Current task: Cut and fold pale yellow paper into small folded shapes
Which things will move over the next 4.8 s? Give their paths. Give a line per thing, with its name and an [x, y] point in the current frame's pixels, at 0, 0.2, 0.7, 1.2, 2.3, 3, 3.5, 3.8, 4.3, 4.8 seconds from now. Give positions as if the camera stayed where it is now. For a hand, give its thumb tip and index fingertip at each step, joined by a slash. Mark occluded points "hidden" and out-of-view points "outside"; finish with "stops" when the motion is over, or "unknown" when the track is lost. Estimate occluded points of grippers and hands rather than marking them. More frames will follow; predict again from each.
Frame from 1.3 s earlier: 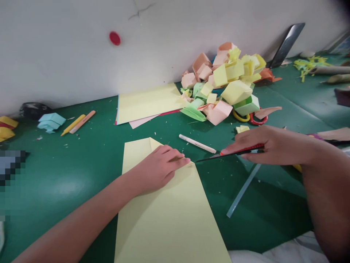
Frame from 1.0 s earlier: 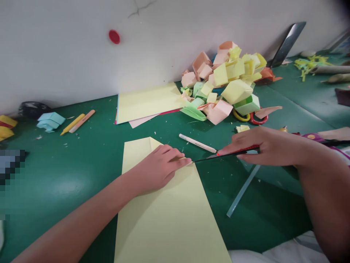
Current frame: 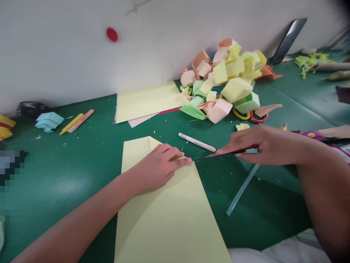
orange utility knife: [230, 152] [230, 152] [229, 152] [232, 151] [231, 142] [207, 148] [210, 153] stops
large pale yellow paper sheet: [165, 209] [165, 209] [165, 209] [165, 209] [165, 209] [170, 206] [151, 197] [167, 204] [167, 204] [166, 207]
small pale yellow paper square: hidden hidden hidden hidden hidden [150, 154] [151, 147] [149, 156] [143, 156] [138, 160]
left hand: [176, 166]/[191, 161] [176, 166]/[191, 161] [176, 166]/[191, 161] [176, 166]/[191, 161] [173, 166]/[183, 154] [155, 153]/[154, 158] [147, 148]/[143, 155] [148, 148]/[141, 156] [146, 147]/[138, 155] [141, 150]/[133, 157]
right hand: [239, 155]/[216, 152] [239, 156]/[216, 153] [239, 156]/[215, 153] [241, 155]/[217, 152] [236, 147]/[217, 140] [201, 164]/[187, 152] [192, 168]/[186, 168] [189, 169]/[191, 170] [188, 168]/[209, 170] [189, 171]/[202, 176]

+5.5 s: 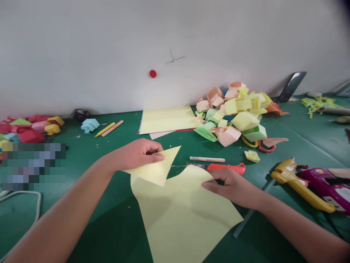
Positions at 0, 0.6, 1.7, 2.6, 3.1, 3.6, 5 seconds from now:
large pale yellow paper sheet: [179, 210] [178, 213] [175, 216] [167, 226] stops
small pale yellow paper square: [157, 167] [156, 164] hidden [187, 183] [188, 192] [187, 194] [190, 194]
thin yellow paper strip: hidden [174, 153] hidden [209, 168] [204, 170] [210, 176] [223, 203]
right hand: [202, 184]/[219, 189] [204, 191]/[209, 200] [202, 198]/[207, 204] [203, 181]/[203, 184] [207, 183]/[207, 184] [205, 182]/[205, 184] [213, 187]/[212, 192]

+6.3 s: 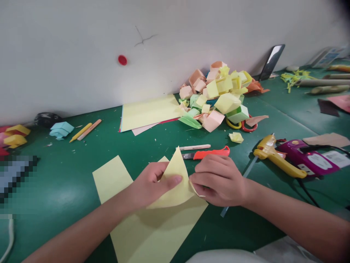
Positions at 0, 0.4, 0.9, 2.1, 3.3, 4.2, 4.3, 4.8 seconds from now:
small pale yellow paper square: [174, 186] [179, 209] [177, 194] [183, 204] [167, 181] [159, 171] [159, 172] [167, 174]
thin yellow paper strip: [195, 191] [193, 214] [192, 196] [193, 194] [190, 185] [191, 175] [190, 173] hidden
left hand: [184, 180]/[176, 185] [181, 190]/[186, 192] [176, 187]/[175, 201] [180, 194]/[179, 208] [181, 179]/[183, 184] [172, 164]/[172, 171] [174, 166]/[173, 172] [180, 170]/[173, 160]
right hand: [195, 180]/[193, 185] [203, 190]/[199, 196] [196, 194]/[193, 199] [200, 195]/[197, 203] [195, 189]/[198, 197] [198, 182]/[199, 188] [197, 177]/[200, 184] [189, 178]/[190, 184]

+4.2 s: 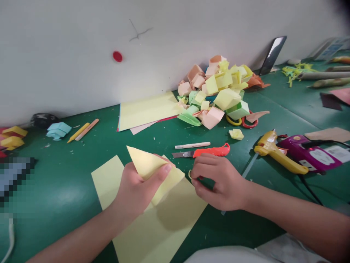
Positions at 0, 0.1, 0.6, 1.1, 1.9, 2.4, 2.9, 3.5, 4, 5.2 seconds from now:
small pale yellow paper square: [156, 171] [157, 172] [166, 173] [180, 169] [162, 176] [174, 186] [173, 176] [170, 179] [173, 184] [176, 206]
thin yellow paper strip: [190, 174] [189, 172] hidden hidden hidden hidden hidden hidden hidden [178, 170]
left hand: [170, 164]/[170, 170] [172, 165]/[171, 171] [178, 169]/[171, 159] [184, 186]/[165, 144] [162, 175]/[160, 167] [168, 184]/[164, 170] [159, 173]/[160, 169] [149, 175]/[155, 170] [151, 176]/[159, 176] [160, 197]/[168, 192]
right hand: [198, 181]/[199, 187] [197, 176]/[199, 183] [188, 178]/[189, 183] [187, 173]/[200, 178] [188, 177]/[199, 179] [196, 176]/[180, 168] [189, 173]/[181, 150] [188, 173]/[181, 178] [190, 169]/[176, 174] [182, 182]/[172, 189]

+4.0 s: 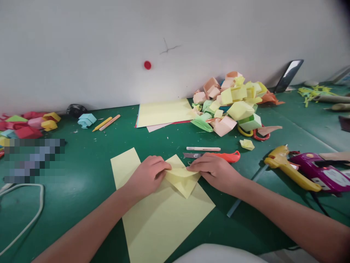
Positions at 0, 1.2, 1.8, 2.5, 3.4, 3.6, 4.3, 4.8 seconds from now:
small pale yellow paper square: [183, 179] [185, 197] [181, 193] [188, 206] [182, 198] [181, 194] [183, 188] [183, 189]
left hand: [164, 168]/[170, 170] [171, 186]/[178, 184] [174, 189]/[181, 183] [171, 189]/[181, 185] [180, 214]/[184, 186] [179, 204]/[181, 186] [174, 189]/[179, 186] [174, 191]/[181, 186]
right hand: [200, 167]/[186, 170] [193, 176]/[183, 181] [192, 183]/[182, 189] [194, 182]/[183, 181] [196, 192]/[186, 199] [196, 192]/[187, 198] [198, 191]/[188, 194] [199, 192]/[189, 197]

